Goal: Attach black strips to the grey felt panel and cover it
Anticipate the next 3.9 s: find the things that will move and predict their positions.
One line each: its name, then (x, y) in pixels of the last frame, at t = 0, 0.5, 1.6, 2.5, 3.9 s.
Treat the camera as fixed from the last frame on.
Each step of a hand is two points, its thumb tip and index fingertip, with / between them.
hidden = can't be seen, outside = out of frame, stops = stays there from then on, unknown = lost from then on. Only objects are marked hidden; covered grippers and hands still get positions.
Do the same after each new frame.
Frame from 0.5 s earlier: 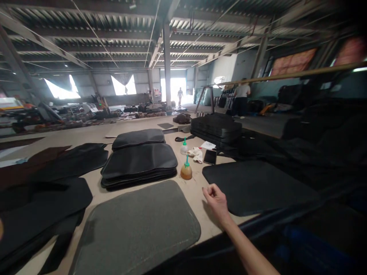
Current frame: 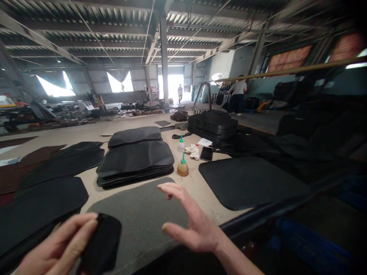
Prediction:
black fabric strip: hidden (153, 237) (159, 205) (157, 204) (138, 211)
right hand: (167, 228)/(163, 192) (154, 236)/(150, 238) (170, 221)/(169, 223) (167, 231)/(167, 230) (167, 237)/(165, 236)

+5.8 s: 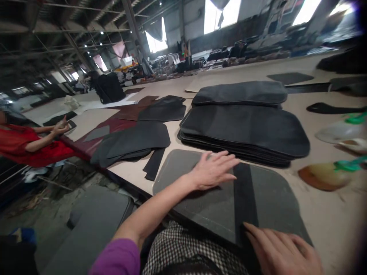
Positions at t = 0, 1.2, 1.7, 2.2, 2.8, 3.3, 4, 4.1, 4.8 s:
black fabric strip: (154, 163) (123, 153) (173, 210) (172, 226) (183, 194) (184, 181) stops
left hand: (235, 179)/(240, 163) (104, 157)/(109, 147) (141, 191)/(162, 190) (159, 197)/(160, 195) (186, 158)/(186, 160) (192, 152)/(191, 153) (193, 153)/(194, 151) (193, 153)/(194, 152) (190, 158)/(193, 155)

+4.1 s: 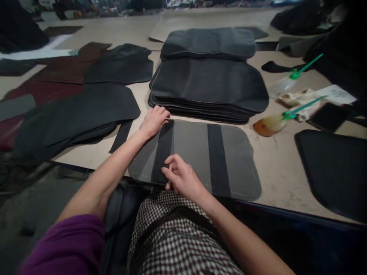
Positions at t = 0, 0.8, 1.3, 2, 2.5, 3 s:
black printed cover sheet: (338, 172) (338, 172) (338, 172) (338, 172) (338, 172) outside
right hand: (163, 170)/(165, 166) (161, 176)/(161, 175) (162, 176)/(161, 174) (162, 192)/(153, 185) (163, 209)/(165, 200) (345, 194)/(342, 185)

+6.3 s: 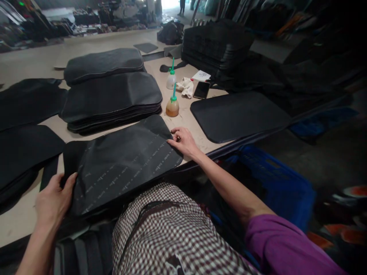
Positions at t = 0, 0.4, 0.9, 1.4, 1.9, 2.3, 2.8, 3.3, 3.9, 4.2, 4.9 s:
black printed cover sheet: (125, 164) (126, 161) (127, 163) (127, 162) (127, 163) (126, 161) (129, 160) (132, 159) (136, 160) (134, 161) (133, 160)
left hand: (76, 175)/(65, 173) (76, 174)/(71, 174) (77, 173)/(73, 175) (77, 174)/(73, 175) (76, 175)/(67, 170) (71, 173)/(71, 166) (99, 161)/(94, 149) (104, 157)/(94, 146) (109, 156)/(98, 149) (108, 156)/(88, 153) (123, 149)/(117, 137)
right hand: (169, 141)/(176, 143) (169, 142)/(176, 144) (168, 142)/(176, 144) (168, 142)/(176, 144) (167, 142)/(173, 137) (169, 142)/(163, 139) (170, 141)/(163, 138) (157, 128)/(159, 119) (158, 129)/(160, 123) (159, 128)/(161, 122) (150, 131)/(152, 123)

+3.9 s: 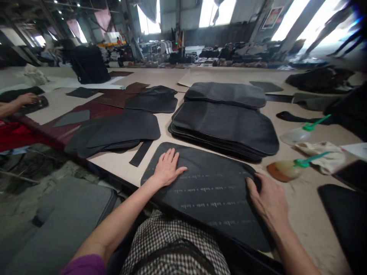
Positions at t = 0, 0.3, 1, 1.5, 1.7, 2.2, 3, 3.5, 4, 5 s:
black printed cover sheet: (208, 191) (205, 190) (203, 188) (203, 188) (203, 188) (203, 188) (203, 188) (195, 184) (203, 186) (257, 172)
left hand: (186, 167)/(179, 153) (185, 166)/(170, 151) (205, 173)/(202, 157) (185, 165)/(177, 149) (178, 162)/(169, 149) (181, 155)/(176, 141) (171, 152)/(169, 141) (172, 149)/(169, 142) (167, 148)/(161, 148) (157, 127)/(157, 121)
right hand: (249, 180)/(253, 173) (253, 180)/(256, 174) (239, 175)/(243, 166) (236, 178)/(239, 168) (238, 177)/(241, 168) (230, 170)/(242, 159) (248, 178)/(254, 170) (245, 175)/(252, 167) (263, 178)/(262, 179) outside/(362, 162)

